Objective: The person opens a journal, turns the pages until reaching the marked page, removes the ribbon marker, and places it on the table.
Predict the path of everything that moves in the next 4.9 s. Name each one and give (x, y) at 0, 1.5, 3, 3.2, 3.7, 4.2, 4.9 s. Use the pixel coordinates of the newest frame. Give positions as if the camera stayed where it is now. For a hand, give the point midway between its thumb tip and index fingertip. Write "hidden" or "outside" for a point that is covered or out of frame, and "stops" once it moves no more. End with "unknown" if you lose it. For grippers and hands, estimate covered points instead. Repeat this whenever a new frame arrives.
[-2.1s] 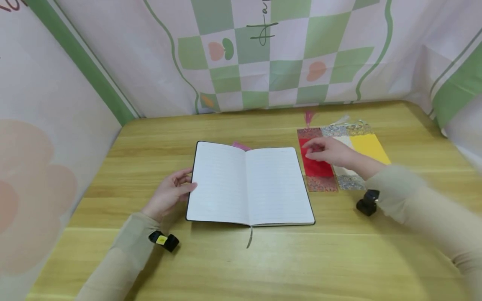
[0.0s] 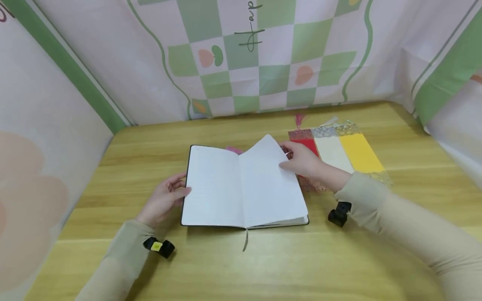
right hand: (288, 155) (238, 198) (279, 163) (278, 164) (282, 164) (289, 153) (255, 174)

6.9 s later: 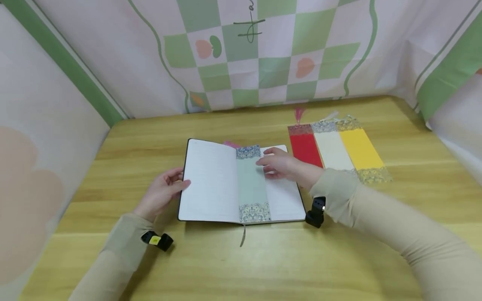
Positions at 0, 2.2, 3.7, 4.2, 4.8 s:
black journal: (240, 183) (241, 183) (241, 181) (241, 179) (259, 183)
pale blue bookmark: (252, 184) (395, 148) (390, 151) stops
left hand: (199, 175) (201, 173) (205, 166) (217, 159) (243, 155)
right hand: (270, 158) (412, 132) (286, 143) (239, 151) (247, 140)

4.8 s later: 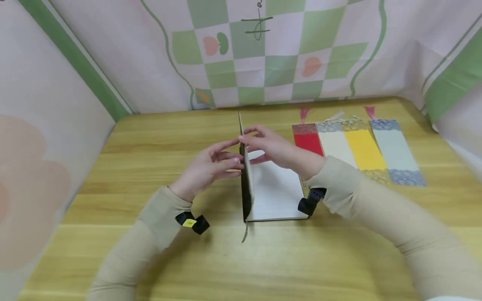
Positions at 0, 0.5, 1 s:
black journal: (264, 180) (273, 176) hidden
left hand: (248, 151) (256, 170) unknown
right hand: (252, 137) (293, 144) unknown

